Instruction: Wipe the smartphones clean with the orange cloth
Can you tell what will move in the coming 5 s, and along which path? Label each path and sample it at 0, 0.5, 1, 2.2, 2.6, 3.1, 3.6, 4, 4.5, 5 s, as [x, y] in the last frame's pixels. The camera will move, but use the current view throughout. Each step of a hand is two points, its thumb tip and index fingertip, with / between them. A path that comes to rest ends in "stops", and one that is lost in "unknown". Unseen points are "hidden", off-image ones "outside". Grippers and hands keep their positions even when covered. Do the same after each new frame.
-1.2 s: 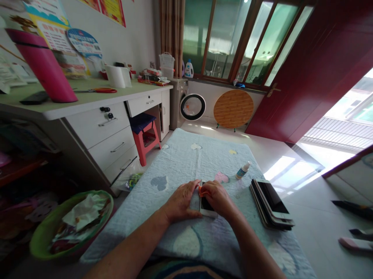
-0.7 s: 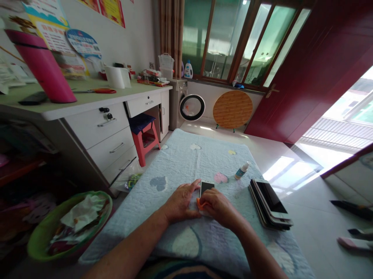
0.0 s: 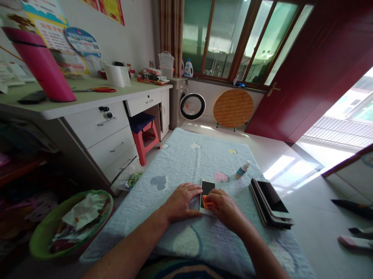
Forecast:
orange cloth: [206, 202] [209, 188] [207, 201] [212, 179] [211, 176] [204, 178] [213, 177] [204, 177] [212, 178] [205, 177]
left hand: [203, 220]/[204, 192] [203, 217]/[207, 196] [203, 216]/[207, 196] [206, 216]/[208, 199] [206, 216]/[209, 200] [206, 215]/[210, 203] [204, 215]/[209, 200] [206, 216]/[209, 204] stops
right hand: [210, 203]/[207, 208] [213, 188]/[209, 190] [210, 200]/[207, 206] [215, 179]/[210, 181] [215, 176]/[210, 176] [206, 177]/[202, 178] [215, 177]/[210, 180] [206, 176]/[202, 178] [214, 177]/[210, 180] [209, 176]/[203, 175]

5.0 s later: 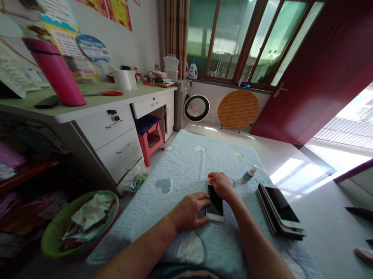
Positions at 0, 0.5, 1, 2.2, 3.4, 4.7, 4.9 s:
orange cloth: [210, 181] [210, 180] [216, 182] [225, 182] [226, 195] [226, 204] [228, 214]
left hand: [211, 222]/[215, 209] [211, 222]/[215, 210] [211, 222]/[216, 208] [213, 221]/[214, 204] [209, 217]/[212, 200] stops
right hand: [214, 180]/[208, 179] [213, 180]/[208, 181] [218, 181]/[212, 182] [225, 182]/[221, 180] [223, 195]/[221, 196] [225, 203]/[221, 202] [227, 214]/[223, 213]

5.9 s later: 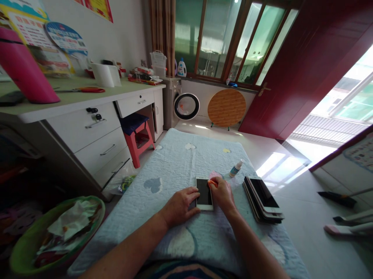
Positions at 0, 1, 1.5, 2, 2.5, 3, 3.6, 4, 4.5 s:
orange cloth: [212, 183] [210, 214] [207, 212] [198, 211] [207, 212] [201, 211] [205, 212] [200, 210] [208, 211]
left hand: [200, 211]/[202, 196] [198, 204]/[202, 195] [197, 206]/[203, 196] [198, 204]/[204, 196] stops
right hand: [211, 182]/[208, 183] [213, 214]/[209, 219] [207, 211]/[207, 215] [199, 209]/[197, 210] [208, 210]/[207, 213] [204, 210]/[202, 212] [205, 210]/[204, 211] [202, 209]/[200, 210] [208, 209]/[207, 211]

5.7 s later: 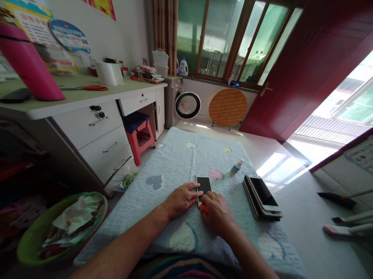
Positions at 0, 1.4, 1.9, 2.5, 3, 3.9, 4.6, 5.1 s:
orange cloth: [203, 208] [213, 199] [215, 180] [197, 175] [193, 190] hidden hidden hidden
left hand: [199, 200]/[204, 194] [203, 209]/[205, 200] [206, 213]/[209, 209] [208, 220]/[212, 214] [207, 221]/[211, 213] [207, 219]/[211, 212] [207, 218]/[211, 210] [207, 220]/[211, 209]
right hand: [204, 206]/[202, 206] [211, 192]/[209, 193] [213, 180]/[211, 181] [199, 174]/[195, 178] [196, 190]/[194, 195] [198, 190]/[195, 195] [199, 174]/[196, 179] [197, 195]/[195, 200]

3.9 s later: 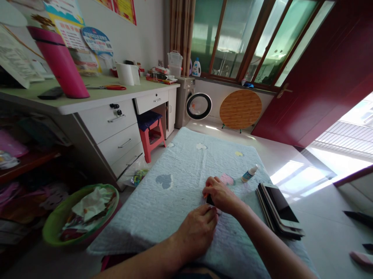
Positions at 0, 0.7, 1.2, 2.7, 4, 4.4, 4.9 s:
white smartphone: [210, 199] [214, 196] [210, 200] [214, 188] [210, 198] [211, 198] [214, 195]
right hand: [207, 194]/[204, 199] [209, 177]/[206, 182] [206, 200]/[204, 204] [205, 203]/[203, 207] [206, 195]/[204, 200] [206, 194]/[203, 199] [208, 178]/[205, 182]

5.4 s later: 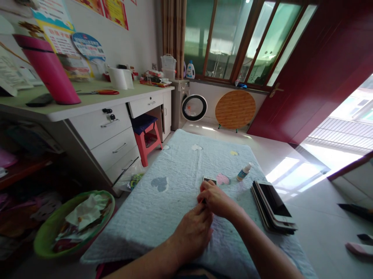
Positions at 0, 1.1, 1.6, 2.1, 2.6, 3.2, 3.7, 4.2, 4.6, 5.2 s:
orange cloth: hidden hidden [220, 180] [220, 201] [221, 207] [221, 202] [218, 200] [223, 197] [218, 195] [217, 191]
white smartphone: [210, 188] [209, 194] [210, 193] [210, 193] [210, 193] [210, 194] [203, 185] [205, 195] stops
left hand: [213, 229]/[217, 216] [213, 228]/[218, 215] [212, 229]/[218, 215] [210, 228]/[218, 214] [208, 227]/[218, 217] [213, 216]/[208, 194] [200, 198]/[203, 182] [205, 207]/[201, 193] [199, 216]/[200, 192] [200, 218]/[201, 185]
right hand: [201, 202]/[198, 206] [214, 177]/[211, 178] [221, 180]/[217, 181] [223, 202]/[216, 203] [223, 207]/[217, 209] [220, 196]/[215, 196] [217, 194]/[214, 194] [222, 191]/[219, 188] [219, 193]/[216, 186] [217, 195]/[214, 189]

